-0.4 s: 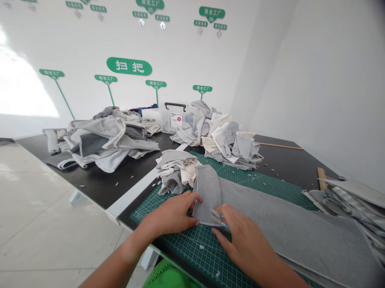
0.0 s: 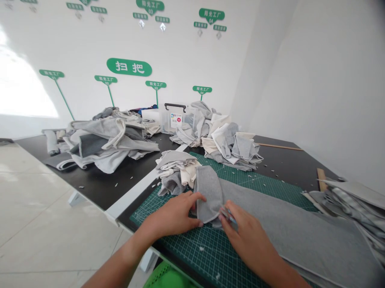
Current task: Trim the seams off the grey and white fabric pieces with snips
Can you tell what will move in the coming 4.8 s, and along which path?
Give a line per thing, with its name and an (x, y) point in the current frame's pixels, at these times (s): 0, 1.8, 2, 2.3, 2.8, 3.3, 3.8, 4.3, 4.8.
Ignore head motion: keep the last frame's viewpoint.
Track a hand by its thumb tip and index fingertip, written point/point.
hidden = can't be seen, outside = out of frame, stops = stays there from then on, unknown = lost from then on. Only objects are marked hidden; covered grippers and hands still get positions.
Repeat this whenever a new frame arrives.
long grey fabric piece: (271, 224) (293, 235) (293, 235) (293, 236) (292, 236) (291, 232) (291, 231) (288, 232) (268, 220)
blue thread snips: (229, 217) hidden hidden hidden hidden (259, 190) (245, 202) (274, 200) (334, 251)
left hand: (203, 224)/(207, 203) (239, 192)/(240, 196) (239, 193)/(239, 199) (239, 194)/(237, 199) (239, 191)/(239, 196) (231, 193)/(228, 190) (225, 179)/(233, 173) (227, 172)/(228, 170) (206, 154)/(206, 152)
right hand: (224, 215)/(225, 219) (244, 196)/(243, 208) (244, 196)/(243, 208) (244, 197)/(243, 209) (242, 194)/(239, 202) (247, 188)/(249, 195) (234, 197)/(232, 201) (260, 193)/(261, 205) (308, 243)/(305, 229)

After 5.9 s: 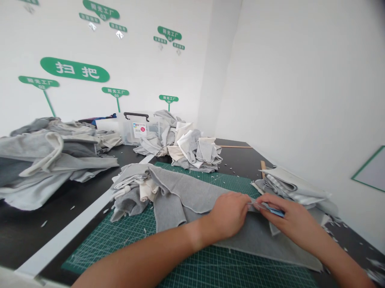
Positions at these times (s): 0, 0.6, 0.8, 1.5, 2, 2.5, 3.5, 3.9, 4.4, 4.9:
long grey fabric piece: (226, 216) (223, 216) (214, 213) (212, 213) (213, 213) (212, 213) (211, 213) (211, 213) (222, 211) (232, 210)
blue thread snips: (272, 210) (258, 208) (262, 206) hidden hidden hidden hidden (256, 211) (274, 178) (271, 157)
left hand: (249, 207)/(250, 209) (242, 208)/(242, 207) (239, 206)/(239, 208) (239, 206)/(240, 212) (240, 206)/(238, 214) (240, 206)/(238, 214) (243, 210)/(235, 217) (240, 206)/(238, 214) (232, 216)/(233, 206) (201, 232)/(207, 220)
right hand: (259, 208)/(257, 206) (248, 205)/(244, 206) (249, 202)/(245, 203) (250, 200)/(247, 207) (247, 204)/(248, 213) (246, 204)/(251, 215) (245, 205)/(249, 216) (245, 208)/(246, 212) (263, 176)/(265, 181) (267, 159)/(268, 161)

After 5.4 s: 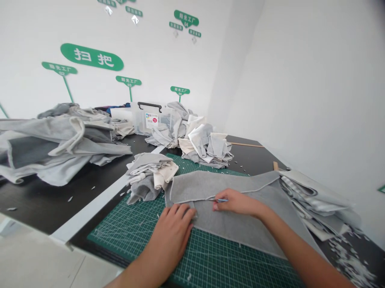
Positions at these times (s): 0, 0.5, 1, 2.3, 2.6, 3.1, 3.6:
long grey fabric piece: (244, 213) (242, 210) (236, 208) (247, 214) (249, 214) (256, 216) (258, 221)
blue thread snips: (221, 200) (209, 180) (216, 153) (204, 210) (214, 202) hidden hidden
left hand: (190, 223)/(198, 215) (189, 222)/(196, 216) (189, 223)/(194, 219) (173, 204)/(177, 203) (186, 187)/(190, 189) (207, 194)/(205, 197) (204, 187)/(205, 192)
right hand: (215, 206)/(216, 211) (207, 183)/(204, 177) (212, 155)/(213, 153) (192, 204)/(188, 203) (202, 195)/(200, 195) (213, 185)/(213, 194) unknown

